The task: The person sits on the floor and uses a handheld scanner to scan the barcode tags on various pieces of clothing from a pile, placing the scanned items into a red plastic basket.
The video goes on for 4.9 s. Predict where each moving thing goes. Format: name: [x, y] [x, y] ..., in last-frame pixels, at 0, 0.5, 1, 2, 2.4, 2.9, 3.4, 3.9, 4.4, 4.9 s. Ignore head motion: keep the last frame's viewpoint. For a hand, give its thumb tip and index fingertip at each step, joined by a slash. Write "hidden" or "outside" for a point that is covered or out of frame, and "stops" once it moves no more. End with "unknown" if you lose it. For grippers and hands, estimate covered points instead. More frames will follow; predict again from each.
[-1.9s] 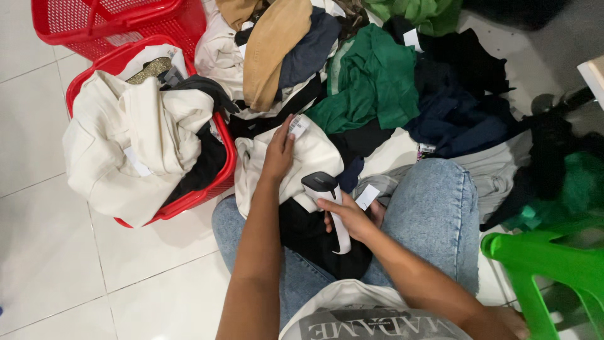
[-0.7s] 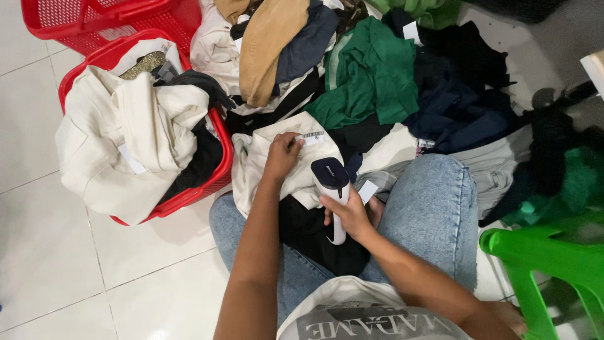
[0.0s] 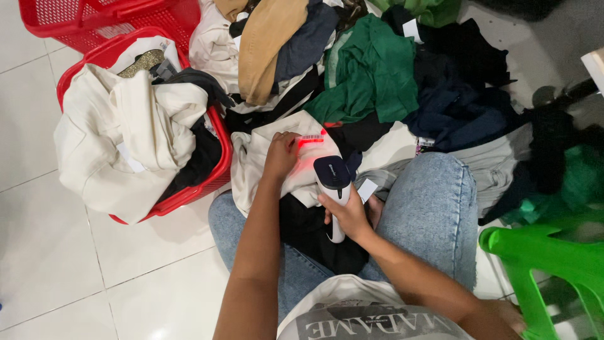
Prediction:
white garment with long ties: [287, 160] [287, 160] [287, 160] [247, 127] [76, 125] [94, 136] [111, 138] [127, 116] [92, 117] [112, 135]
left hand: [303, 143]/[306, 141] [305, 142]/[307, 142] [306, 142]/[306, 141] [222, 138]/[219, 146] outside [172, 125]/[149, 101] [252, 122]/[253, 109] [166, 88]/[111, 41] [165, 118]/[155, 89] [226, 137]/[214, 115]
right hand: [320, 201]/[330, 192] [321, 203]/[332, 192] [321, 202]/[332, 192] [333, 186]/[340, 187] [334, 185]/[338, 183] [332, 182]/[338, 186] [331, 181]/[338, 188] [332, 182]/[336, 185] [330, 181]/[336, 191] [326, 182]/[334, 191]

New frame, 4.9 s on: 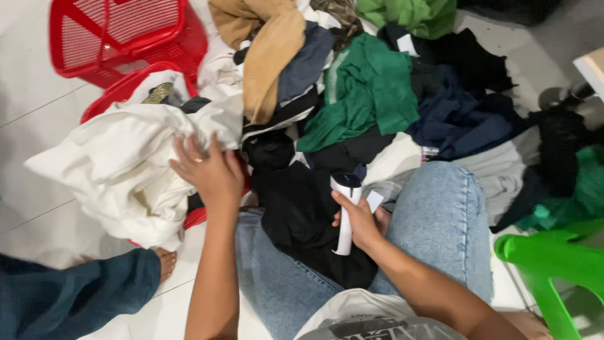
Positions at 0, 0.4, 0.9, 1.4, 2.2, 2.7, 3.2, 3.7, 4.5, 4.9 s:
white and dark handheld barcode scanner: [346, 203] [374, 189] [380, 182] [383, 182] [379, 183] [383, 184] [390, 188] [360, 208] [364, 202] [365, 203]
navy purple garment: [358, 176] [358, 176] [358, 176] [358, 176] [358, 176] [358, 176] [318, 149] [315, 119] [325, 164] [328, 164]
black trousers: [307, 219] [322, 222] [329, 214] [324, 220] [323, 230] [330, 252] stops
left hand: [235, 160]/[223, 140] [329, 208]/[322, 181] [337, 154]/[320, 156] [296, 209]/[293, 206] [296, 231]/[282, 222] [313, 166]/[290, 148] [292, 145]/[292, 130] [281, 129]/[289, 115] [322, 204]/[323, 197] [342, 199]/[351, 197]
right hand: [333, 198]/[342, 205] [368, 178]/[371, 190] [371, 176]/[377, 185] [371, 174]/[379, 181] [368, 176]/[376, 182] [371, 177]/[379, 182] [388, 173]/[388, 183] [363, 188]/[362, 200] stops

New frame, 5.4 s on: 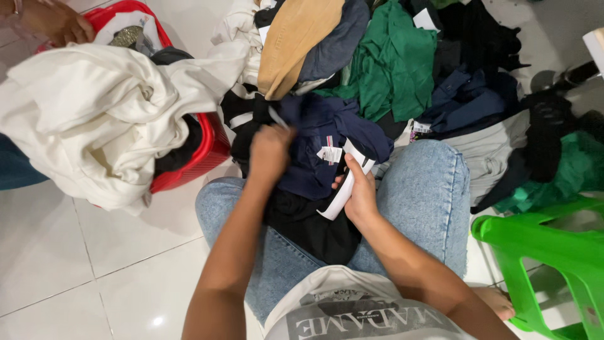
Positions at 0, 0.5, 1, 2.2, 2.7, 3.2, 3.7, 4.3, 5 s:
white and dark handheld barcode scanner: [351, 175] [347, 177] [346, 177] [341, 177] [340, 176] [337, 180] [314, 198] stops
left hand: [290, 142]/[298, 137] [301, 156]/[284, 139] [297, 150]/[292, 141] [289, 149]/[295, 139] [290, 149]/[299, 138] [295, 149]/[302, 138] [275, 136]/[301, 135] stops
right hand: [347, 156]/[350, 169] [344, 160]/[347, 172] [340, 162]/[345, 172] [331, 166]/[338, 172] [330, 168]/[337, 175] [325, 173]/[332, 177] [299, 216]/[309, 201] [303, 216]/[311, 203] [304, 215]/[310, 196]

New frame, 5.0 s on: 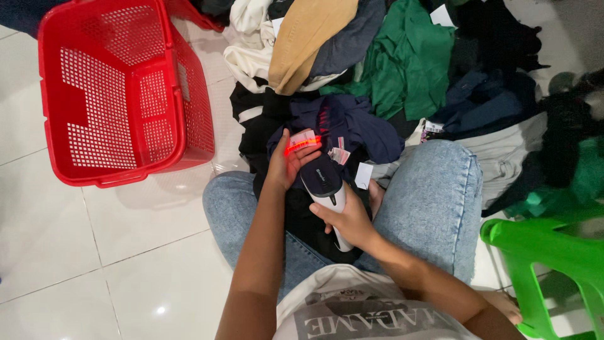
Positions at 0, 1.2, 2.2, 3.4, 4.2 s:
white and dark handheld barcode scanner: [327, 191] [350, 174] [342, 187] stops
navy purple garment: [342, 130] [334, 133] [120, 124] [146, 108] [170, 132]
left hand: [287, 130]/[312, 131] [332, 162]/[297, 130] outside [84, 106]/[72, 99] [237, 109]/[237, 100]
right hand: [314, 212]/[321, 193] [335, 172]/[343, 174] [334, 173]/[335, 175] [330, 168]/[330, 176] [332, 166]/[330, 176]

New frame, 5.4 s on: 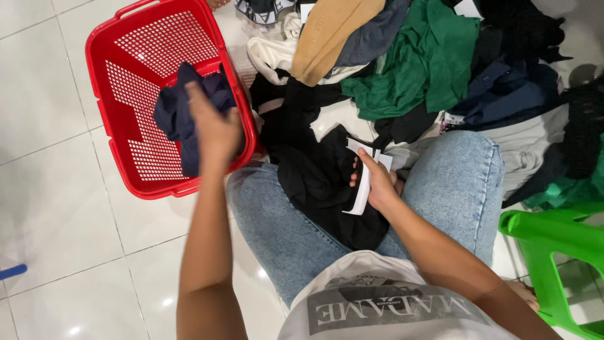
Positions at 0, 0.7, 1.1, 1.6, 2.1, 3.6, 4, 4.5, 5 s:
white and dark handheld barcode scanner: [364, 175] [373, 174] [372, 174] [373, 172] [377, 167] [379, 148] [400, 137] [364, 194] [373, 202]
black trousers: [321, 181] [324, 174] [331, 147] [320, 153] [324, 170] [342, 170] [338, 167] stops
left hand: [237, 114]/[194, 85] [315, 103]/[308, 99] [298, 74]/[303, 65] [296, 71]/[281, 60] [348, 185]/[363, 163] [350, 160]/[338, 141] [331, 146]/[328, 143] [339, 147]/[337, 144] [336, 146]/[334, 142]
right hand: [358, 154]/[355, 165] [379, 148]/[373, 164] [375, 146]/[371, 163] [376, 147]/[372, 162] [382, 141]/[375, 155] [372, 151]/[371, 147] [382, 150]/[396, 139] [350, 221]/[362, 196] [355, 229]/[373, 183]

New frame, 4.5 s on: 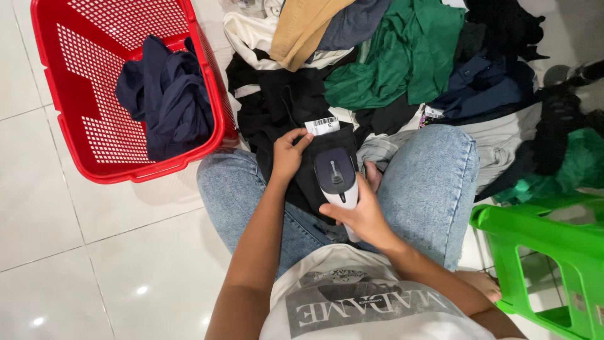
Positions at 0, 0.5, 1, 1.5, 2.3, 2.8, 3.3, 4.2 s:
white and dark handheld barcode scanner: [339, 185] [347, 194] [347, 194] [355, 183] [386, 161] [379, 165] [376, 169] [365, 174]
black trousers: [310, 161] [311, 158] [311, 157] [312, 160] [306, 155] [186, 83] [192, 92] [72, 51]
left hand: [316, 136]/[314, 132] [314, 135]/[312, 130] [315, 135]/[312, 131] [316, 135]/[313, 131] [307, 165]/[296, 140] [113, 107]/[121, 105] [132, 129]/[53, 145] [52, 64]/[5, 44]
right hand: [324, 213]/[338, 187] [327, 221]/[348, 174] [325, 223]/[352, 173] [333, 206]/[351, 180] [389, 142]/[383, 154] [385, 142]/[375, 155] [379, 146]/[371, 158] [364, 152]/[360, 160]

